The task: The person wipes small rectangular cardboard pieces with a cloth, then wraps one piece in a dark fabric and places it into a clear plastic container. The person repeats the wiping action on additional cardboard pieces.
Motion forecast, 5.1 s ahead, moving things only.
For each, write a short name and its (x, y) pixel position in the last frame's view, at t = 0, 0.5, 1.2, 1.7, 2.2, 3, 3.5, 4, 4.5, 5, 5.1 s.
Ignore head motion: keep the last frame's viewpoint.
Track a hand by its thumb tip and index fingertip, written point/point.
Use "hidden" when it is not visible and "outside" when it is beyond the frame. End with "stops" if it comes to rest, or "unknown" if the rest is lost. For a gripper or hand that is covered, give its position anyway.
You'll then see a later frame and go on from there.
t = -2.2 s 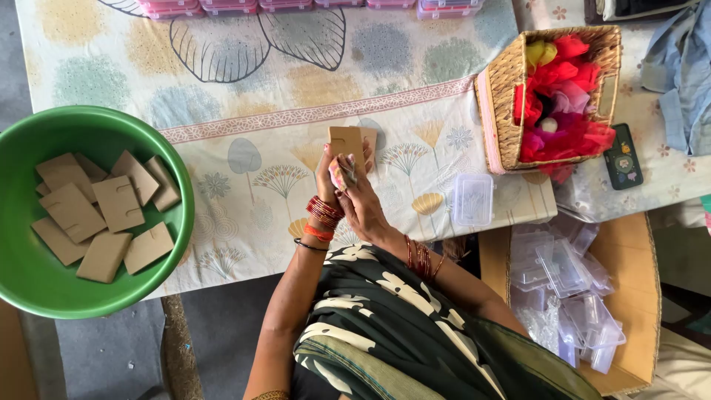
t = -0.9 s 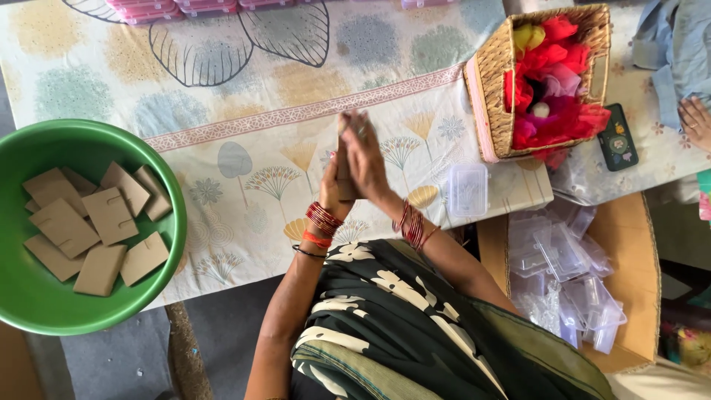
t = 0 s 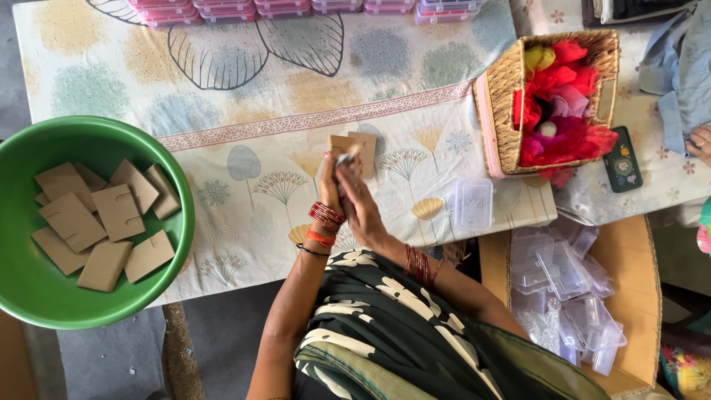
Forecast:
brown rectangular cardboard piece: (345, 162) (357, 172) (359, 168) (350, 167) (354, 166) (338, 169) (339, 169) (354, 172) (362, 175) (361, 179) (351, 183)
small multicoloured wiping cloth: (347, 160) (358, 168) (343, 181) (335, 188) (339, 177) (363, 185) (363, 178) (356, 165) (373, 149) (366, 143) (346, 176)
left hand: (329, 156)/(349, 155) (344, 164)/(364, 160) (335, 165)/(358, 157) (327, 171)/(355, 164) (331, 173)/(352, 174) (329, 160)/(337, 153) (335, 166)/(320, 152) (342, 164)/(359, 158) (350, 163)/(371, 155) (349, 165)/(372, 162) (336, 164)/(363, 153)
right hand: (347, 193)/(345, 168) (353, 173)/(358, 159) (347, 196)/(342, 172) (340, 200)/(336, 174) (347, 194)/(346, 168) (364, 194)/(362, 172) (366, 179)/(361, 160) (360, 177)/(360, 151) (371, 151)/(375, 127) (364, 149)/(367, 127) (349, 178)/(349, 155)

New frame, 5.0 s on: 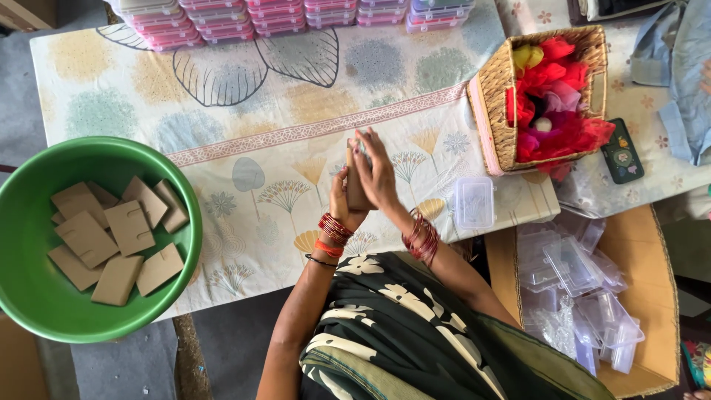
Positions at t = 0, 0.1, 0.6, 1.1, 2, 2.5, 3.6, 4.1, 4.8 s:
brown rectangular cardboard piece: (355, 182) (346, 186) (348, 190) (343, 180) (339, 181) (357, 192) (355, 183) stops
small multicoloured wiping cloth: (358, 146) (340, 178) (356, 155) (352, 152) (349, 172) (346, 158) (365, 143) (365, 153) (365, 154)
left hand: (343, 168)/(366, 165) (330, 168)/(356, 157) (336, 169)/(357, 160) (326, 163)/(350, 155) (317, 166)/(350, 163) (330, 166)/(362, 161) (337, 167)/(360, 158) (338, 169)/(358, 163) (345, 171)/(354, 166)
right hand: (356, 152)/(358, 131) (343, 180)/(342, 158) (355, 173)/(352, 152) (352, 181)/(343, 163) (345, 198)/(336, 184) (345, 179)/(331, 164) (366, 165)/(360, 145) (364, 178)/(358, 156) (367, 167)/(365, 144)

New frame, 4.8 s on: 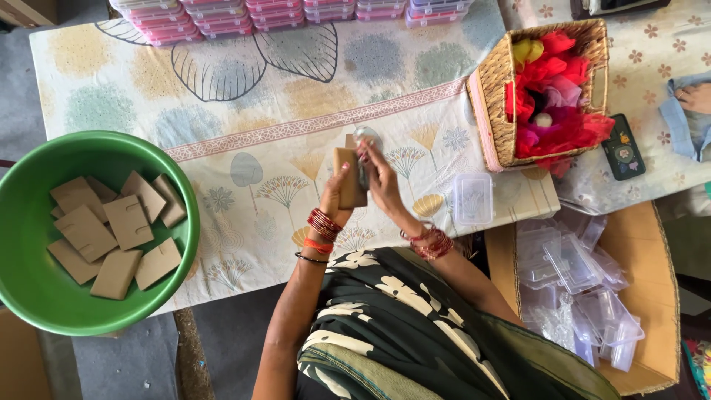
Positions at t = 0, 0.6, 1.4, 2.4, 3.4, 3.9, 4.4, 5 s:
brown rectangular cardboard piece: (349, 178) (345, 181) (366, 188) (349, 188) (354, 204) (334, 181) (338, 169) (338, 169)
small multicoloured wiping cloth: (364, 149) (357, 166) (366, 171) (341, 169) (358, 174) (377, 217) stops
left hand: (344, 166)/(354, 161) (338, 172)/(329, 160) (355, 177)/(351, 169) (334, 179)/(351, 165) (335, 194)/(355, 192) (327, 190)/(321, 176) (338, 215)/(323, 199) (370, 233)/(386, 224)
right hand: (366, 162)/(364, 139) (369, 174)/(362, 158) (381, 174)/(371, 159) (341, 202)/(343, 169) (367, 178)/(367, 165) (391, 201)/(382, 193) (524, 153)/(523, 146) (516, 155)/(538, 136)

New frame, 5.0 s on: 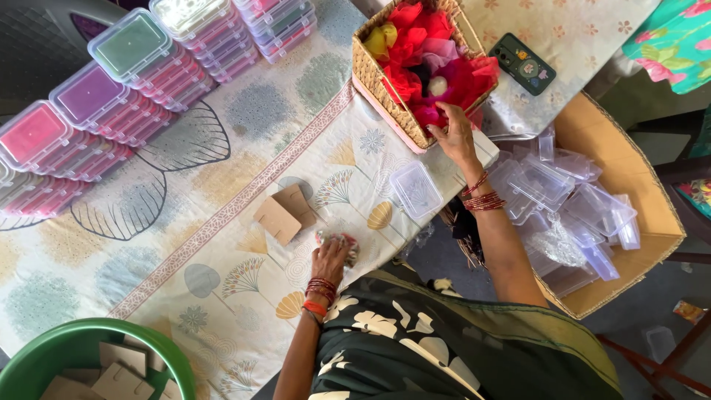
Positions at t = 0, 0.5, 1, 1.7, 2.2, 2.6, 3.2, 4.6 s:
small multicoloured wiping cloth: (339, 247) (241, 293) (243, 295) (232, 311) stops
sheer black fabric square: (421, 74) (414, 82) (460, 54) (273, 246) (248, 247) (262, 197) (257, 215) (275, 229)
left hand: (338, 260)/(348, 244) (244, 307)/(244, 288) (245, 310)/(239, 281) (291, 236)/(278, 226) (214, 244)/(219, 245) (193, 240)/(204, 231) (116, 204)/(128, 196) (200, 218)/(204, 209)
right hand: (428, 127)/(438, 101) (420, 89)/(422, 78) (477, 54)/(481, 58) (298, 226)/(292, 217) (301, 216)/(303, 209) (358, 157)/(351, 156) (339, 155)/(332, 151) (317, 132)/(309, 131)

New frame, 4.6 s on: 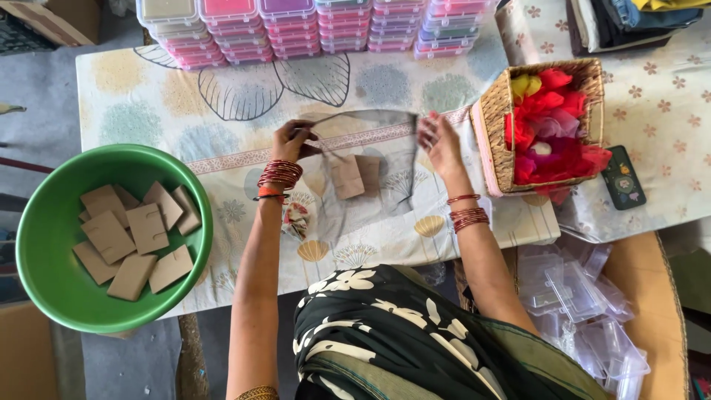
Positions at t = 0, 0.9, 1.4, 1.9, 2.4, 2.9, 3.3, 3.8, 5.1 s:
brown rectangular cardboard piece: (347, 177) (340, 194) (456, 161) (457, 168) stops
brown rectangular cardboard piece: (368, 176) (351, 187) (441, 183) stops
sheer black fabric square: (364, 169) (327, 211) (322, 213) (338, 215) (359, 203) (364, 211) (355, 208) (353, 207) (364, 219)
left hand: (309, 131)/(315, 127) (327, 241)/(327, 226) (339, 248)/(339, 230) (365, 247)/(369, 240) (383, 235)/(386, 222) (349, 233)/(343, 208) (323, 203)/(321, 177) (353, 229)/(352, 196) (377, 182)/(372, 165)
right hand: (439, 116)/(428, 114) (366, 177)/(360, 161) (449, 166)/(460, 155) (370, 168)/(372, 167) (380, 160)/(382, 148) (352, 212)/(345, 191) (372, 169)/(373, 152) (356, 216)/(360, 192) (444, 197)/(454, 177)

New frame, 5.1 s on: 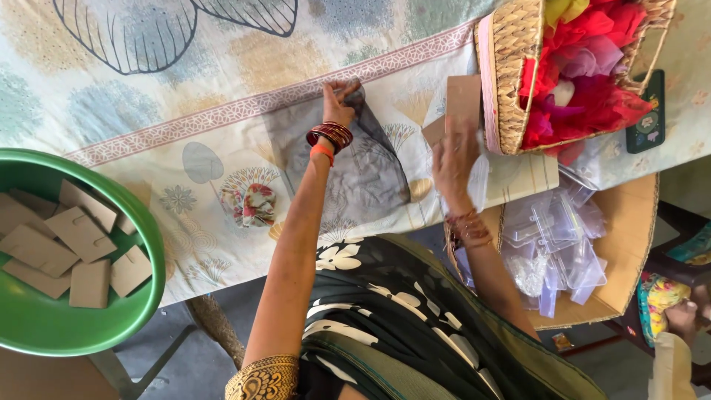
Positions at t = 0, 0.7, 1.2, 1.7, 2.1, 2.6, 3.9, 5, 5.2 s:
brown rectangular cardboard piece: (463, 104) (367, 155) (335, 161) (337, 158) (333, 160) (340, 161) (340, 161) (333, 173) (341, 164)
brown rectangular cardboard piece: (440, 131) (440, 131) (440, 131) (440, 131) (440, 131) (449, 145) (351, 201) (329, 167) (336, 159)
left hand: (352, 109)/(344, 86) (358, 84)/(368, 96) (341, 98)/(342, 88) (333, 169)/(321, 138) (328, 180)/(322, 140) (341, 145)/(336, 119) (345, 116)/(347, 105) (334, 187)/(306, 144) (333, 183)/(322, 141)
right hand: (436, 141)/(452, 117) (368, 182)/(376, 153) (348, 177)/(334, 145) (352, 160)/(344, 121) (412, 122)/(418, 100) (466, 135)/(452, 116) (368, 183)/(360, 178) (354, 181)/(332, 127) (375, 162)/(349, 118)

